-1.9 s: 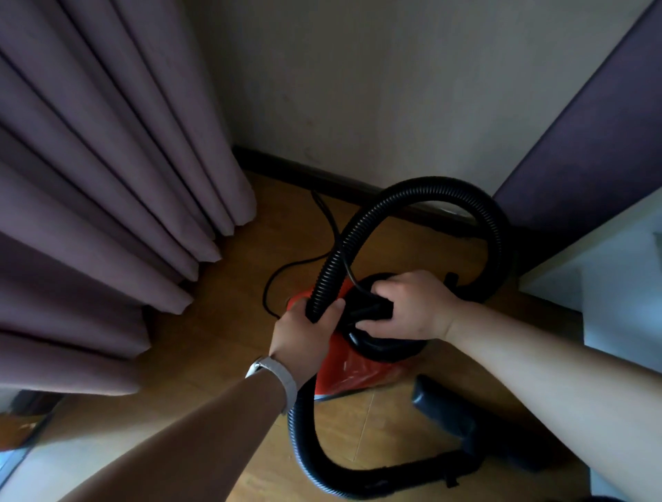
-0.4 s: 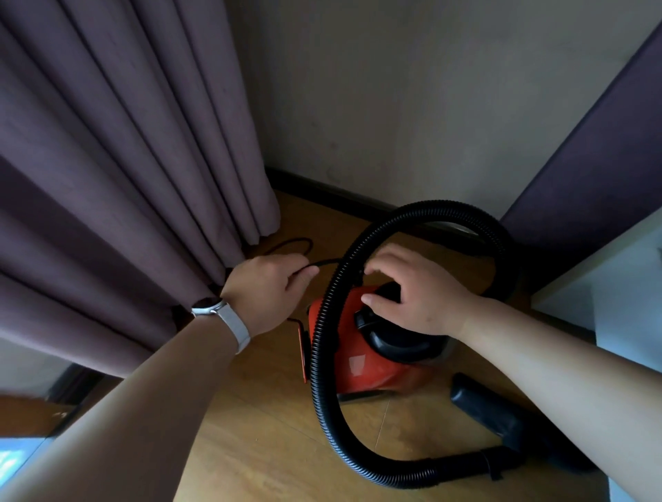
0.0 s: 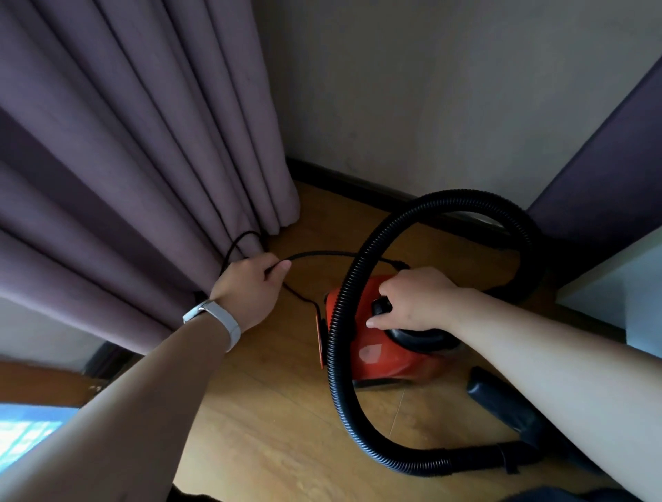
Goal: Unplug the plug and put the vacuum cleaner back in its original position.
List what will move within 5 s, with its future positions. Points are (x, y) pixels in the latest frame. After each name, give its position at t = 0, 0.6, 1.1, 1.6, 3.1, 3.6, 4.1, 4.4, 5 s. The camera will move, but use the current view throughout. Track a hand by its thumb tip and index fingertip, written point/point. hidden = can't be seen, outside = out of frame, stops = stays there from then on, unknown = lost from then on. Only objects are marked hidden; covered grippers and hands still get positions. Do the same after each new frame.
red canister vacuum cleaner: (385, 336) (389, 352) (379, 348) (395, 359) (411, 301) (423, 307) (415, 335) (411, 329) (407, 345)
black ribbed vacuum hose: (401, 217) (405, 211) (401, 198) (421, 190) (443, 190) (444, 173) (431, 179) stops
black power cord with plug: (284, 260) (236, 232) (233, 337) (246, 442) (238, 434) (221, 415) (212, 380) (220, 369) (249, 343)
left hand: (285, 258)/(282, 272) (224, 235)/(238, 258) (244, 269)/(248, 278) (295, 281)/(295, 285) (308, 288)/(292, 256) (292, 282)/(310, 267) (294, 266)/(282, 269) (309, 242)/(290, 240) (270, 263)/(278, 268)
right hand: (367, 323)/(398, 311) (385, 331)/(428, 313) (385, 323)/(425, 307) (420, 323)/(456, 305) (422, 240)/(459, 259) (422, 257)/(462, 270) (422, 275)/(452, 282) (430, 276)/(457, 282) (425, 280)/(457, 286)

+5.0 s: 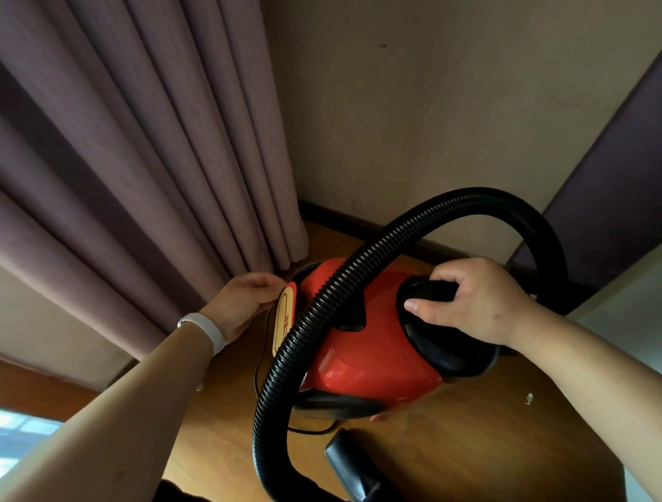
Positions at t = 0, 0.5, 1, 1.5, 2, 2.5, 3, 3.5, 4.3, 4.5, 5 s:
red canister vacuum cleaner: (381, 340) (401, 320) (402, 369) (408, 369) (449, 374) (449, 374) (422, 369) (402, 371) (396, 372) (395, 369) (383, 372)
black ribbed vacuum hose: (412, 225) (431, 219) (411, 230) (422, 230) (472, 200) (516, 195) (515, 196) (515, 196) (539, 189) (539, 188) (545, 184)
black power cord with plug: (259, 367) (330, 432) (293, 334) (293, 334) (293, 334) (293, 334) (293, 334) (293, 409) (259, 408) (256, 396) (236, 412)
left hand: (282, 291)/(289, 295) (320, 298)/(312, 295) (360, 305)/(351, 308) (388, 298)/(381, 308) (454, 259)/(446, 266) (478, 287)/(473, 295) (440, 316)/(433, 301) (343, 377)/(343, 356) (318, 344)/(315, 331) (285, 350)/(291, 342) (307, 328)/(300, 328)
right hand: (407, 302)/(436, 309) (406, 284)/(438, 296) (387, 342)/(418, 340) (392, 343)/(410, 341) (497, 295)/(490, 300) (468, 327)/(469, 331) (445, 338)/(446, 327) (403, 362)/(424, 361) (409, 348)/(438, 341) (409, 341)/(441, 338) (406, 344)/(429, 339)

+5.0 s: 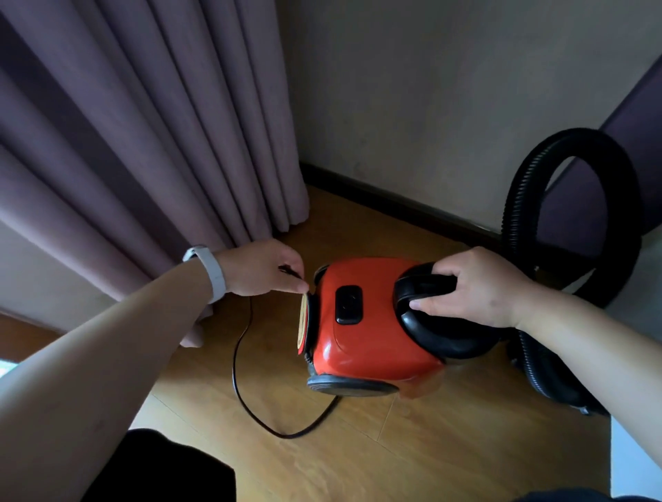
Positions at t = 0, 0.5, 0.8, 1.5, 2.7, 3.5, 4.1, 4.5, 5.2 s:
red canister vacuum cleaner: (391, 325) (381, 312) (392, 294) (412, 298) (385, 322) (411, 295) (405, 304) (394, 315) (397, 310)
black ribbed vacuum hose: (569, 142) (564, 141) (598, 152) (635, 165) (576, 134) (619, 192) (620, 155) (601, 120) (607, 146)
black power cord with plug: (235, 367) (235, 376) (235, 385) (228, 377) (261, 371) (312, 296) (172, 397) (303, 272) (258, 339)
left hand: (309, 286)/(301, 286) (292, 268)/(295, 278) (280, 285)/(285, 291) (324, 306)/(306, 311) (306, 284)/(290, 293) (308, 312)/(305, 321) (325, 301)/(309, 292) (308, 277)/(308, 269) (294, 295)/(301, 307)
right hand: (411, 303)/(435, 300) (417, 285)/(446, 284) (426, 258)/(454, 262) (423, 260)/(459, 269) (413, 297)/(442, 292) (426, 253)/(458, 263) (414, 275)/(441, 277) (411, 298)/(436, 294) (415, 282)/(442, 281)

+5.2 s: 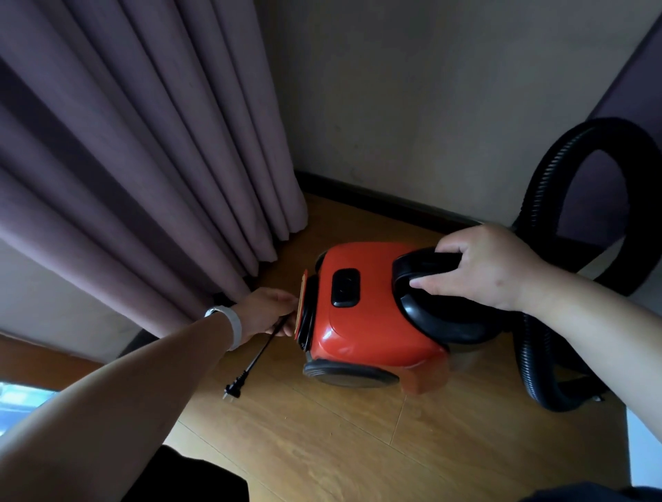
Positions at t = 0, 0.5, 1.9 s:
red canister vacuum cleaner: (388, 311) (398, 296) (407, 308)
black ribbed vacuum hose: (595, 134) (603, 169) (536, 188)
black power cord with plug: (264, 349) (312, 315) (345, 349)
left hand: (295, 303)/(304, 314) (310, 327)/(297, 342) (341, 374)/(342, 361)
right hand: (410, 282)/(438, 278) (415, 257)/(451, 262) (416, 289)/(441, 285)

